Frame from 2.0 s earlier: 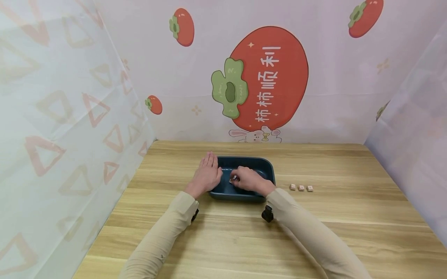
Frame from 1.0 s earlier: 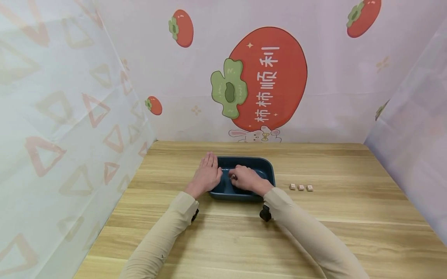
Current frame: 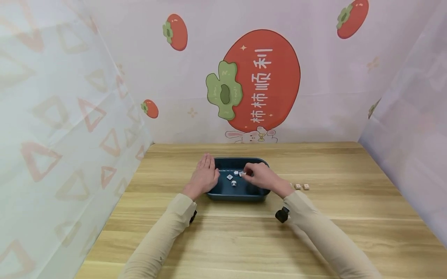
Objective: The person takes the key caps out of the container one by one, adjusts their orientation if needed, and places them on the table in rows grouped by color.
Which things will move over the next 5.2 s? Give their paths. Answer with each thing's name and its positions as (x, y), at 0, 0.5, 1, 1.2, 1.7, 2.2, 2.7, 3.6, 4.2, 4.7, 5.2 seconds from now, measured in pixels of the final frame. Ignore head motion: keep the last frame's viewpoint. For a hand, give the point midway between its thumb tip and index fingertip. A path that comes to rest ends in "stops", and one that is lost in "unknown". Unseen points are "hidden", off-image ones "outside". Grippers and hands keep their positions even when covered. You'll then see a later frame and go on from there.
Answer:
pale pink key cap: (246, 175) (255, 171) hidden hidden hidden hidden (314, 186) (313, 187) hidden hidden hidden
right hand: (243, 176) (254, 173) (267, 174) (275, 174) (290, 175) (306, 180) (315, 188) (317, 187) (305, 177) (288, 171) (268, 168)

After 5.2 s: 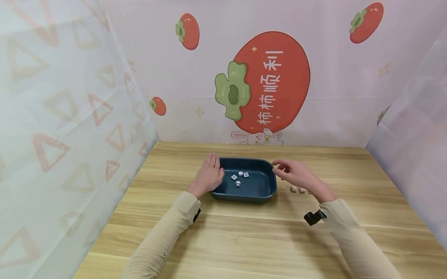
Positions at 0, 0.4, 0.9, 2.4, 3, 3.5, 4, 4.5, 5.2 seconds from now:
pale lavender key cap: (237, 184) (237, 184) (237, 184) (239, 183) (239, 183) (243, 180) (248, 177) (254, 175) (273, 177)
right hand: (274, 169) (258, 173) (246, 178) (236, 185) (236, 185) (239, 183) (246, 179) (253, 177) (272, 180)

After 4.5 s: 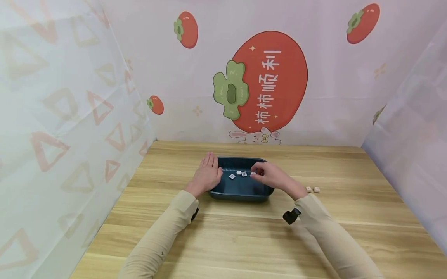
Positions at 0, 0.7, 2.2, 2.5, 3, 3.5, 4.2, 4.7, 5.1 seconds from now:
pale lavender key cap: (253, 174) (271, 175) (293, 193) stops
right hand: (252, 176) (270, 179) (291, 195) (292, 196) (292, 196) (284, 183) (266, 177) (254, 174) (248, 176)

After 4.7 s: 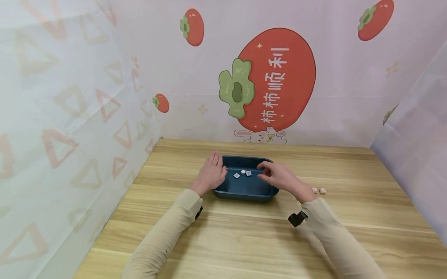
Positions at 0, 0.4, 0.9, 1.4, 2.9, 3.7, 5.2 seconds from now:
pale lavender key cap: (249, 173) (249, 173) (249, 173) (249, 173) (249, 172) (256, 170) (285, 174)
right hand: (259, 174) (253, 176) (249, 176) (247, 175) (247, 174) (253, 172) (284, 178)

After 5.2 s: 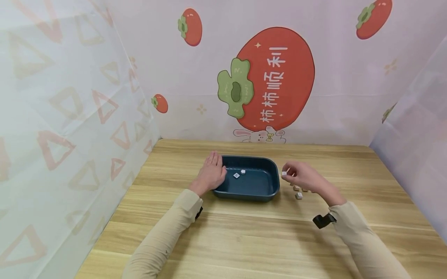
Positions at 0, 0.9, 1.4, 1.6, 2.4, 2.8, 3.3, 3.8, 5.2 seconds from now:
pale lavender key cap: (284, 174) (303, 183) (309, 192) (309, 194) stops
right hand: (284, 177) (302, 187) (309, 195) (309, 197) (309, 198) (307, 192) (292, 182) (279, 178) (243, 175)

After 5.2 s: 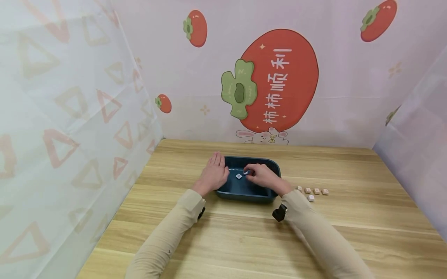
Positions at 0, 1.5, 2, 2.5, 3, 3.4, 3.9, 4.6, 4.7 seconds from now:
pale lavender key cap: (239, 176) (239, 176) (240, 173) (246, 171) (258, 169) (269, 169) (281, 172) (299, 181) (302, 183)
right hand: (245, 176) (238, 178) (238, 176) (243, 175) (256, 172) (267, 172) (280, 174) (299, 184) (303, 185)

